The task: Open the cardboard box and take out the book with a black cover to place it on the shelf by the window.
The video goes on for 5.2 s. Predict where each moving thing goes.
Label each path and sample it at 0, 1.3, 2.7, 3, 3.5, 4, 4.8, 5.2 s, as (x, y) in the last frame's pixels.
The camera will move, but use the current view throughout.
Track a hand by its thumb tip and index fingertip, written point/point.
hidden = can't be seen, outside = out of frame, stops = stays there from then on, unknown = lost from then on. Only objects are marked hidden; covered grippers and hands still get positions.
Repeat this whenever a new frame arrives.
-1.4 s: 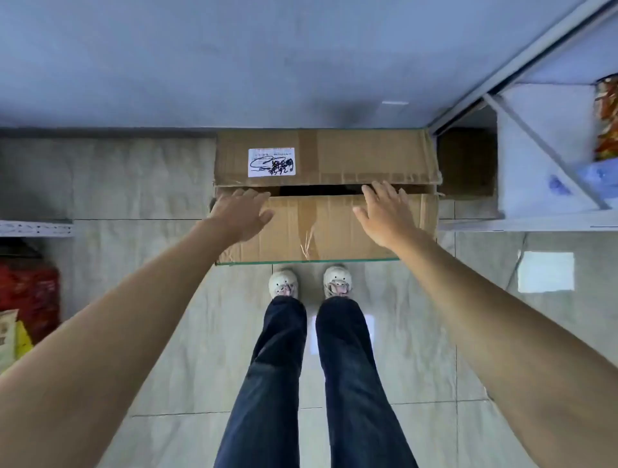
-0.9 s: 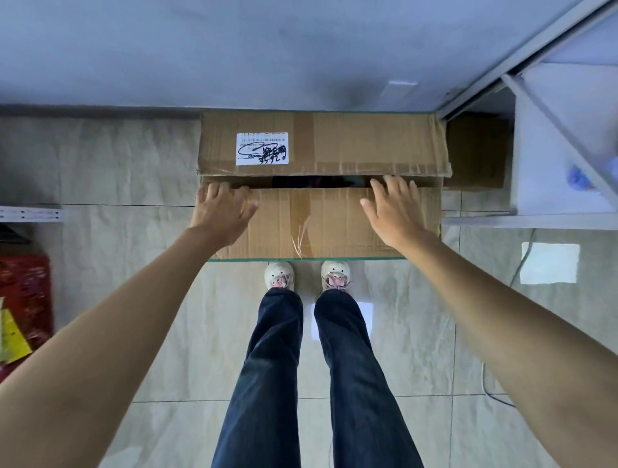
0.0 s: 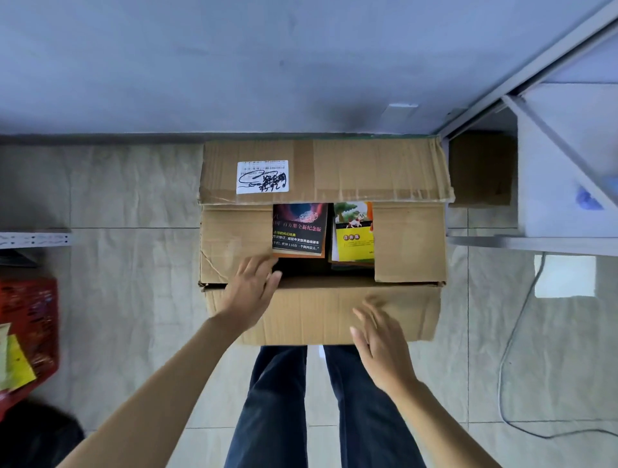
cardboard box: (323, 241) (321, 215) (312, 224) stops
book stack with black cover: (299, 228) (299, 228) (298, 211) (299, 213) (294, 217) (290, 207) outside hidden
left hand: (277, 269)/(274, 259) (230, 178)/(204, 171) (269, 192)/(268, 201) (275, 184)/(268, 206) (265, 192)/(259, 208) (263, 184)/(265, 197) unknown
right hand: (354, 323)/(356, 309) (404, 192)/(430, 184) (312, 208)/(329, 200) (313, 207)/(326, 200) (310, 214)/(320, 206) (308, 210)/(315, 204) unknown

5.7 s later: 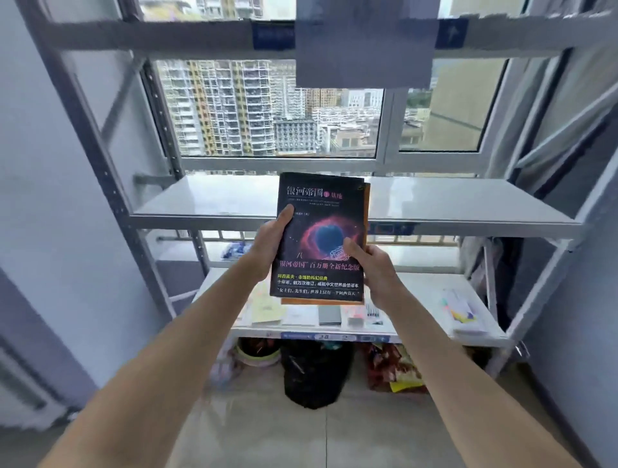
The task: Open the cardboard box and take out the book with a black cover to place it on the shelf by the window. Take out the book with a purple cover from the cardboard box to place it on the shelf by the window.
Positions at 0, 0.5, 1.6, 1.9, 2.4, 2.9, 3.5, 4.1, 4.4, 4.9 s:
book stack with black cover: (321, 237) (217, 184) (193, 168) (189, 176) (188, 181) (188, 181) hidden hidden hidden hidden
left hand: (293, 207)/(305, 233) (193, 156)/(214, 177) (185, 157)/(185, 159) (191, 165)/(192, 174) (191, 166)/(183, 166) (285, 191)/(286, 192) (496, 332)/(491, 328) outside outside outside
right hand: (343, 241)/(343, 250) (233, 186)/(241, 191) (199, 178)/(211, 173) (195, 177)/(198, 180) (206, 174)/(218, 184) (309, 206)/(326, 210) (530, 381)/(563, 395) outside outside outside

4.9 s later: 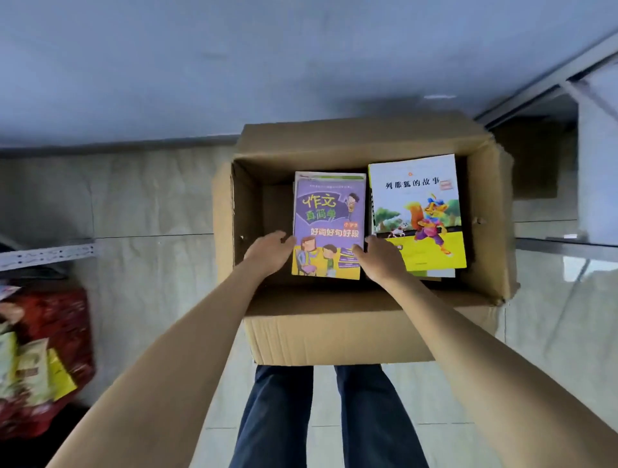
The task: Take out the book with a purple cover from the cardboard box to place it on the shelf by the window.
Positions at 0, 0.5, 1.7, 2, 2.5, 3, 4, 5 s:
book stack with purple cover: (328, 226) (329, 226) (311, 230) (270, 231) hidden hidden hidden hidden
left hand: (294, 234)/(283, 236) (311, 206)/(309, 220) (297, 204)/(300, 217) (232, 201)/(252, 214) unknown
right hand: (354, 242)/(364, 250) (339, 236)/(368, 226) (321, 246)/(337, 240) (291, 250)/(308, 215) unknown

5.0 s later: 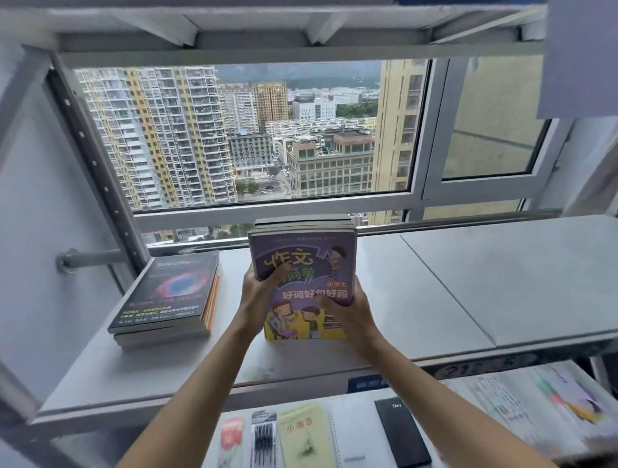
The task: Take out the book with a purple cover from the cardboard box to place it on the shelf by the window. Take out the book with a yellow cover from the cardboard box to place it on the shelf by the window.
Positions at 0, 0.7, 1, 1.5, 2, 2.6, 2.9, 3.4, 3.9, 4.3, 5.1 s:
book stack with purple cover: (304, 280) (274, 279) (270, 280) (260, 272) stops
left hand: (296, 267)/(289, 258) (263, 250)/(253, 270) (262, 246)/(254, 257) (387, 266)/(376, 259) outside unknown
right hand: (315, 296)/(327, 276) (268, 269)/(283, 280) (278, 256)/(305, 270) (467, 301)/(481, 308) outside unknown

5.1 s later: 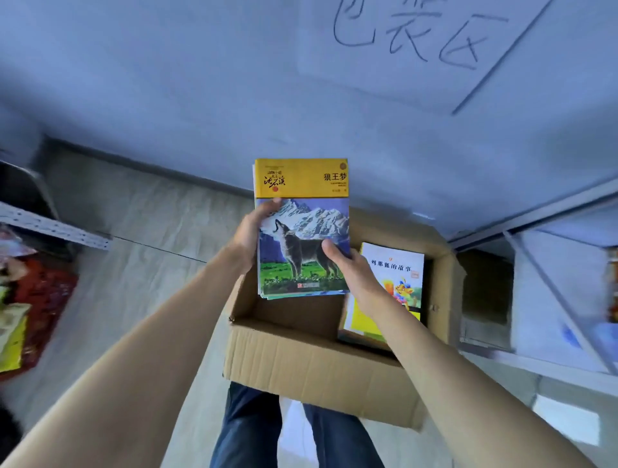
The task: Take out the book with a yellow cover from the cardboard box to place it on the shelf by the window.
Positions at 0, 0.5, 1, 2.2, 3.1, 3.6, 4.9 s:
book stack with yellow wolf cover: (302, 228) outside hidden hidden hidden hidden hidden
right hand: (320, 244)/(318, 245) outside unknown

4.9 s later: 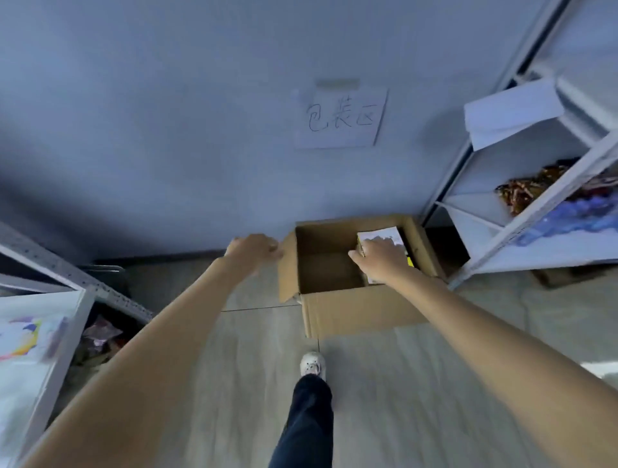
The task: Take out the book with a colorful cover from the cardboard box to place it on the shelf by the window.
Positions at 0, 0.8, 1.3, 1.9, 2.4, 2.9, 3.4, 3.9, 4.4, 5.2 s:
book stack with colorful fox cover: (384, 249) (384, 249) (384, 255) (384, 256) (381, 257) (381, 256) (367, 231) (291, 186) outside hidden
left hand: (282, 247)/(275, 244) (362, 255)/(358, 260) (370, 248)/(363, 265) (376, 250)/(360, 266) (372, 251)/(353, 267) (372, 255)/(359, 265) (361, 232)/(361, 240) (274, 203)/(289, 203) outside unknown
right hand: (352, 250)/(366, 252) (400, 248)/(407, 248) (398, 256)/(404, 266) (398, 256)/(402, 265) (394, 260)/(399, 269) (394, 260)/(399, 267) (383, 236)/(386, 243) (317, 187)/(306, 199) (46, 299)/(50, 300) unknown

